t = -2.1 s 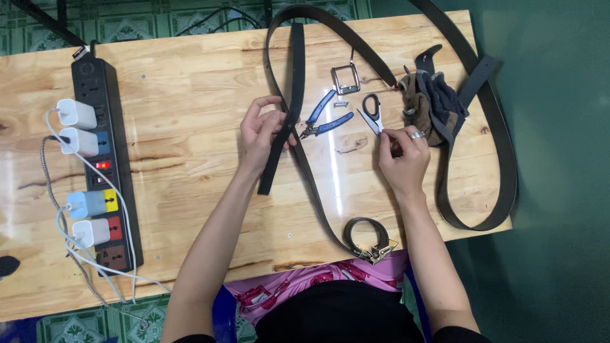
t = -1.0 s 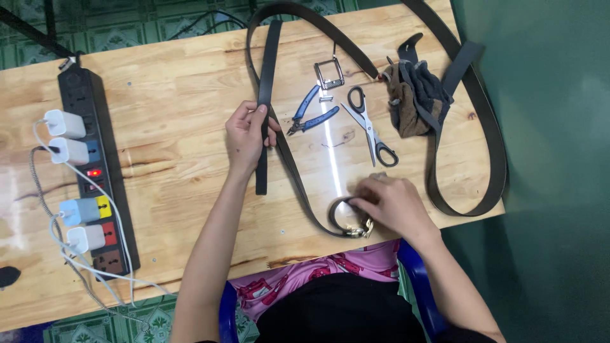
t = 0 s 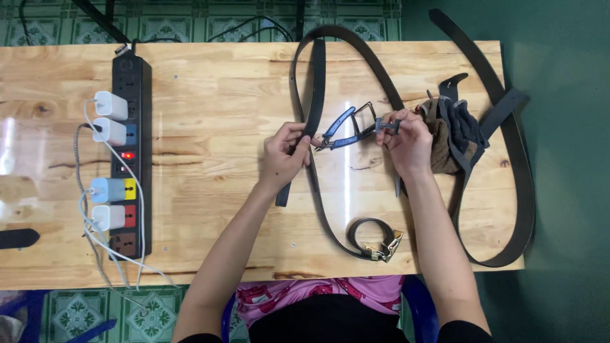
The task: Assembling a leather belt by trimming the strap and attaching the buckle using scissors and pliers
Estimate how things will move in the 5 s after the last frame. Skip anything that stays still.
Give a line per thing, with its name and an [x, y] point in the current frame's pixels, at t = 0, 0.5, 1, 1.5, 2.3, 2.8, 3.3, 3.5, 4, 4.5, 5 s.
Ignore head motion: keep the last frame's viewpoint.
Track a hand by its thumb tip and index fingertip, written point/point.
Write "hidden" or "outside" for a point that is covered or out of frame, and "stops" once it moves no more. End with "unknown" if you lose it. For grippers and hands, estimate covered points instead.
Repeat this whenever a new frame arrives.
short black leather strap: [312, 122] [332, 128] [337, 128] [334, 129] [345, 125] [347, 125] [345, 125] [344, 126] [341, 125] [316, 127] [316, 129]
black-handled scissors: [397, 181] [397, 181] [397, 181] [397, 181] [397, 181] [397, 181] [397, 181] [397, 181] [397, 181] [397, 181] [382, 167]
small metal buckle clamp: [386, 125] [355, 134] [338, 147] [334, 150] [333, 147] [332, 147] [333, 147] [331, 148] [333, 148] [403, 138] [411, 142]
left hand: [308, 136]/[310, 128] [322, 147]/[326, 138] [329, 151]/[331, 142] [335, 159]/[331, 139] [334, 150]/[332, 139] [328, 147]/[330, 133] [327, 148]/[330, 135] [327, 149]/[329, 136] [329, 148]/[331, 133] [316, 138]/[313, 131] [314, 140]/[314, 133]
right hand: [400, 121]/[393, 124] [369, 135]/[376, 130] [342, 149]/[352, 139] [335, 152]/[333, 129] [332, 154]/[334, 139] [333, 152]/[334, 139] [331, 152]/[330, 148] [332, 151]/[332, 149] [334, 148]/[334, 143] [398, 142]/[405, 132] [393, 168]/[403, 166]

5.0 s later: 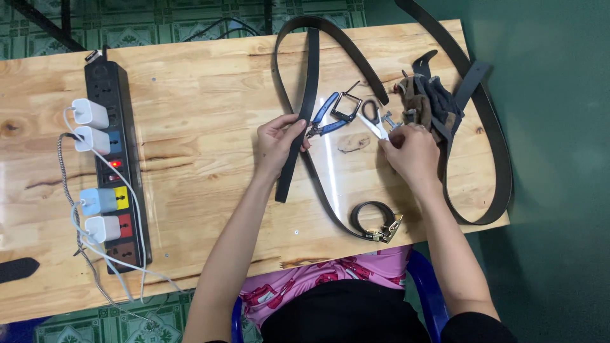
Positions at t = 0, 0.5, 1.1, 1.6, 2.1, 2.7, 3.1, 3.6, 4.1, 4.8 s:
short black leather strap: [306, 112] [304, 108] [315, 101] [315, 98] [313, 100] [316, 95] [320, 95] [324, 94] [331, 92] [305, 95]
black-handled scissors: [380, 131] [347, 115] [354, 111] [357, 104] [357, 105] [351, 113] [349, 111] [350, 113] [355, 127] [333, 124]
left hand: [306, 124]/[304, 117] [304, 122]/[303, 109] [312, 112]/[311, 99] [314, 112]/[311, 95] [311, 112]/[310, 97] [311, 114]/[313, 98] [312, 114]/[319, 97] [317, 115]/[323, 99] [319, 115]/[326, 104] [298, 106]/[298, 89]
right hand: [382, 142]/[391, 139] [352, 117]/[359, 112] [357, 106]/[356, 102] [356, 106]/[345, 104] [347, 108]/[341, 108] [349, 110]/[340, 113] [352, 108]/[342, 110] [347, 115]/[346, 112] [353, 129]/[353, 120] [351, 127]/[339, 116]

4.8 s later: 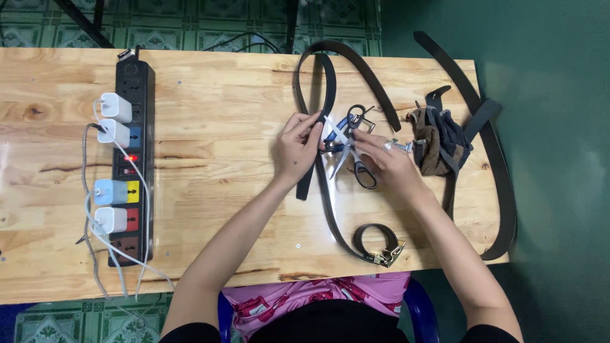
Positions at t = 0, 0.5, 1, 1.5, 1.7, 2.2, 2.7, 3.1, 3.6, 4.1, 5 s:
short black leather strap: [325, 114] [328, 114] [337, 117] [333, 117] [338, 117] [333, 116] [337, 117] [340, 118] [342, 116] [337, 116] [334, 118]
black-handled scissors: [349, 145] [353, 142] [367, 139] [369, 134] [372, 139] [360, 139] [349, 152] [348, 157] [348, 155] [366, 136] [358, 140]
left hand: [316, 123]/[320, 108] [323, 125]/[324, 109] [331, 133]/[336, 118] [327, 133]/[331, 117] [328, 134]/[334, 121] [324, 127]/[327, 113] [327, 128]/[332, 115] [329, 131]/[335, 120] [329, 131]/[335, 120] [329, 130]/[335, 117] [326, 129]/[330, 115]
right hand: [365, 150]/[356, 138] [352, 146]/[352, 142] [370, 146]/[367, 144] [360, 133]/[362, 127] [371, 134]/[373, 125] [380, 161]/[380, 118] [357, 149]/[357, 147] [347, 159]/[350, 156] [350, 158]/[354, 155] [353, 145]/[352, 140] [362, 147]/[358, 132]

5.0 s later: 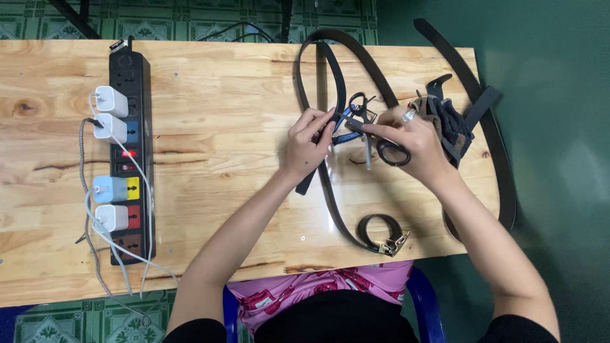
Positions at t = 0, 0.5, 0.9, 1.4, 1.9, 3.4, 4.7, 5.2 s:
right hand: [369, 136]/[366, 122] [360, 136]/[361, 135] [370, 122]/[381, 106] [375, 135]/[376, 118] [378, 128]/[379, 127] [368, 126]/[362, 121] [380, 140]/[374, 123] [377, 124]/[377, 124]

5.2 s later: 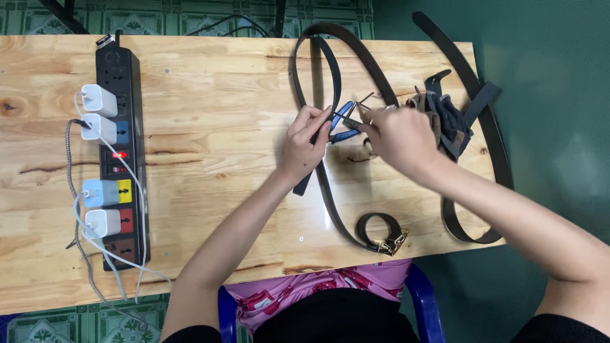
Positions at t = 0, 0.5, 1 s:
right hand: [375, 124]/[375, 123] [374, 136]/[382, 118] [375, 124]/[373, 119]

